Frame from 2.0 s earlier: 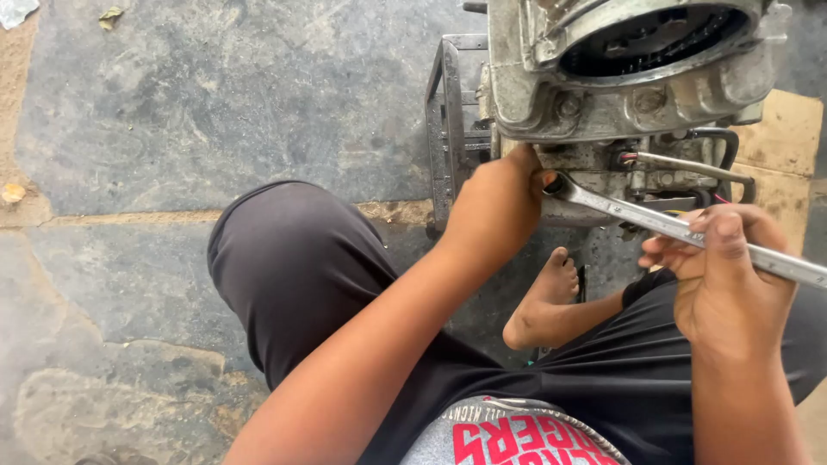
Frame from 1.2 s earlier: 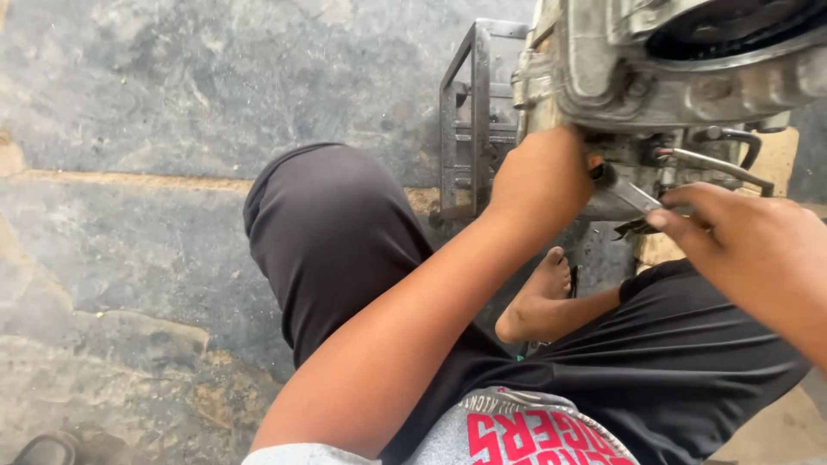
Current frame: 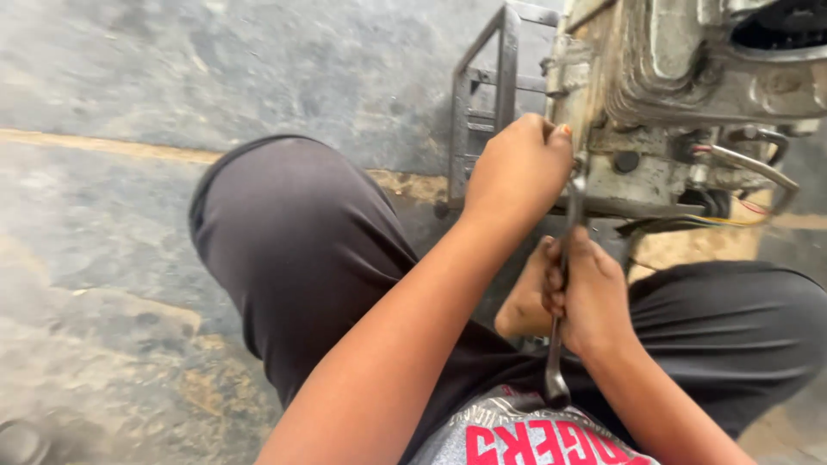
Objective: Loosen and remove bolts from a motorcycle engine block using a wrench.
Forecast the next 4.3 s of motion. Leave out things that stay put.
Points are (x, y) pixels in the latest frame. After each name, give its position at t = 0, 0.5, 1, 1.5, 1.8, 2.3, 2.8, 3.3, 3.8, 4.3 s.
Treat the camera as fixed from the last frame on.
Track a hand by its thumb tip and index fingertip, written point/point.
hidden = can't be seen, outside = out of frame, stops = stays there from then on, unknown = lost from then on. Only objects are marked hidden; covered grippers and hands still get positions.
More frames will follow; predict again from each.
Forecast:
large steel ring spanner: (565, 278) (725, 194) (718, 165) (743, 162) (785, 156) (762, 279) (522, 264) (731, 195) (661, 212) (777, 193)
left hand: (560, 130)/(549, 141) (592, 151)/(567, 164) (601, 158)/(576, 169) (597, 152)/(579, 166) (609, 151)/(588, 164) (617, 145)/(593, 147) (594, 108)/(570, 116) (573, 144)/(545, 149) (572, 134)/(535, 125) (534, 106)/(513, 95)
right hand: (590, 229)/(563, 254) outside outside/(810, 171) (791, 223)/(774, 230) (686, 184)/(737, 159) (657, 187)/(683, 234) (566, 180)/(554, 199) (704, 209)/(682, 218) (668, 214)/(689, 225) (671, 224)/(671, 235)

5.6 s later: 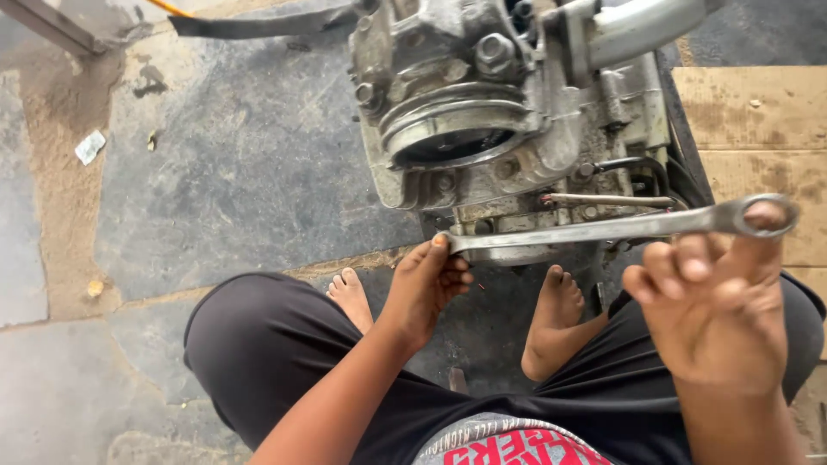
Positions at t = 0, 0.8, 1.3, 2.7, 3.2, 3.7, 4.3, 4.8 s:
large steel ring spanner: (614, 229) (628, 236) (605, 232) (488, 363) (425, 336) (450, 247) (457, 254) (423, 290)
left hand: (439, 238)/(457, 253) (473, 241)/(467, 240) (476, 245)/(476, 249) (487, 228)/(472, 243) (470, 235)/(459, 226) (475, 241)/(458, 226) (478, 249)/(461, 236) (441, 291)/(425, 288)
right hand: (813, 332)/(749, 279) (737, 196)/(702, 238) (643, 175)/(637, 215) (441, 409)/(470, 405) (429, 402)/(433, 340) (445, 423)/(440, 384) (507, 307)/(497, 271) (483, 286)/(464, 246)

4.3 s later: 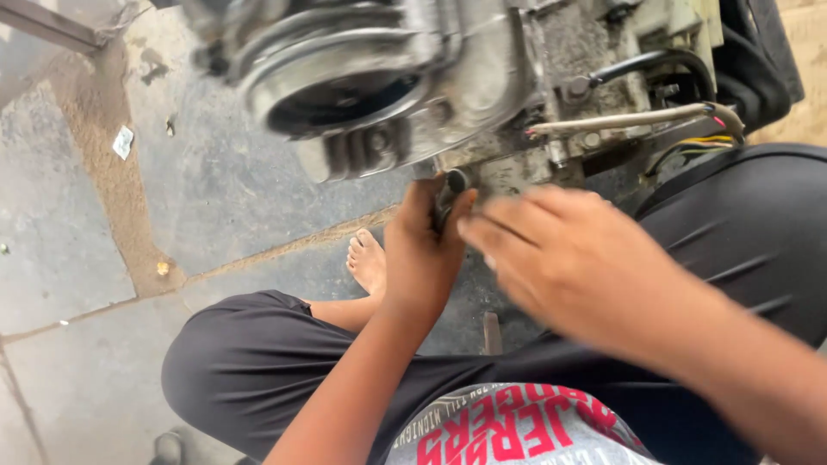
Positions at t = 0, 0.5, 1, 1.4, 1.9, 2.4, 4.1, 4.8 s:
large steel ring spanner: (442, 209) (418, 251) (399, 218) (350, 179) (504, 251) (733, 146) (815, 301) (797, 312)
left hand: (466, 199)/(445, 185) (440, 251)/(424, 248) (410, 220)/(407, 214) (378, 180)/(365, 173) (526, 220)/(546, 238) (444, 187)/(405, 165) outside unknown
right hand: (496, 274)/(475, 231) (480, 242)/(448, 198) (494, 233)/(461, 191) (506, 245)/(505, 173) unknown

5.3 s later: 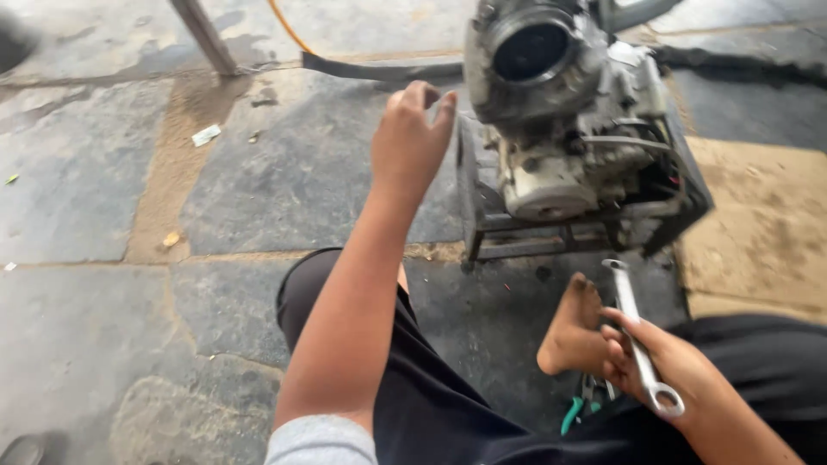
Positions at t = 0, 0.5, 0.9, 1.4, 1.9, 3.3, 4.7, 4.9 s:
large steel ring spanner: (638, 338) (600, 179) (623, 200) (583, 255) (794, 352) (592, 424) hidden hidden
smaller steel ring spanner: hidden hidden hidden hidden hidden (626, 421) (646, 101) (627, 131)
left hand: (450, 92)/(433, 99) (514, 100)/(500, 102) (518, 141)/(508, 99) (432, 76)/(412, 49) (481, 131)/(435, 69) (563, 291)/(547, 235) (501, 95)/(500, 36) (500, 98)/(512, 35)
right hand: (633, 316)/(608, 316) (631, 201)/(613, 223) (643, 223)/(633, 210) (581, 263)/(589, 250) (762, 383)/(760, 391) (641, 450)/(650, 446) (693, 137)/(683, 139) (646, 149)/(631, 156)

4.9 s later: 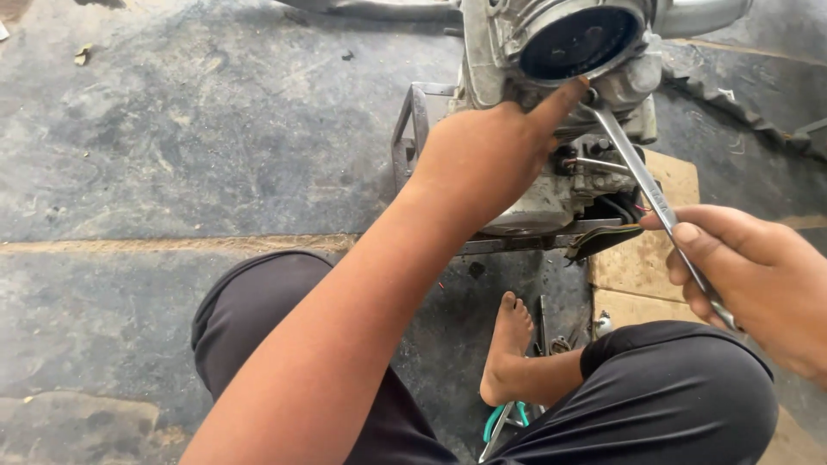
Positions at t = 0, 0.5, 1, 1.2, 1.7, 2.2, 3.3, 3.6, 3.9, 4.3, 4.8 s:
smaller steel ring spanner: (656, 203) (613, 207) (644, 299) (548, 214) (504, 208) (537, 211) (587, 249) (603, 226) (513, 225) (496, 189) (490, 190)
left hand: (537, 144)/(572, 70) (540, 147)/(568, 82) (590, 253)/(608, 211) (575, 236)/(568, 246) (512, 193)/(522, 245) (562, 204)/(533, 251) outside outside (525, 101)/(507, 94) (522, 159)/(512, 119) (515, 150)/(497, 125)
right hand: (682, 233)/(652, 228) (625, 247)/(594, 221) (663, 293)/(613, 245) (670, 201)/(625, 196) (610, 256)/(581, 255) (553, 252)/(497, 274) (622, 278)/(608, 308) (618, 256)/(598, 292) (501, 255)/(470, 253) (458, 240)/(440, 215) (484, 238)/(455, 239)

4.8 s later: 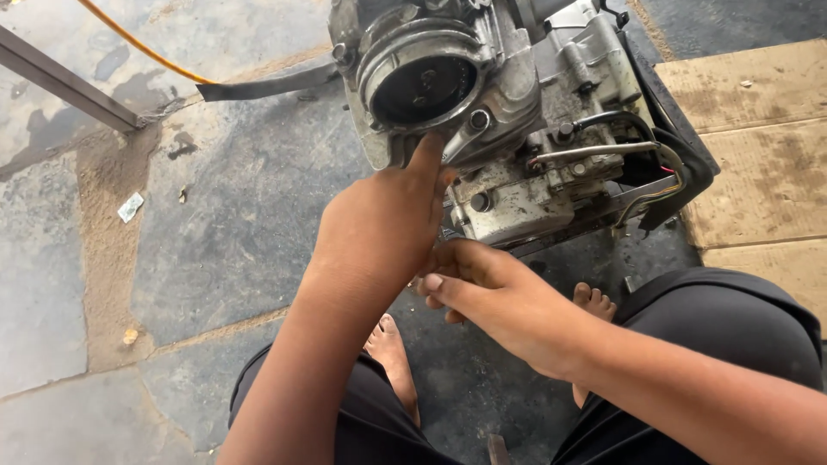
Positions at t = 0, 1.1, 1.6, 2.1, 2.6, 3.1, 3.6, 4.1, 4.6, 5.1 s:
smaller steel ring spanner: (429, 226) (572, 254) (542, 306) (450, 247) (397, 257) (395, 256) (416, 254) (395, 253) (428, 252) (449, 256)
left hand: (441, 179)/(426, 154) (462, 217)/(418, 169) (434, 221)/(406, 206) (409, 162)/(381, 189) (420, 186)/(403, 202) (423, 181)/(406, 207) (420, 141)/(382, 178) (415, 125)/(348, 87) (424, 126)/(347, 71) (431, 69)/outside
right hand: (426, 281)/(412, 282) (584, 291)/(582, 325) (541, 352)/(529, 343) (443, 263)/(432, 262) (397, 251)/(363, 260) (387, 278)/(371, 271) (412, 254)/(392, 271) (384, 259)/(374, 254) (439, 235)/(417, 290) (431, 324)/(434, 300)

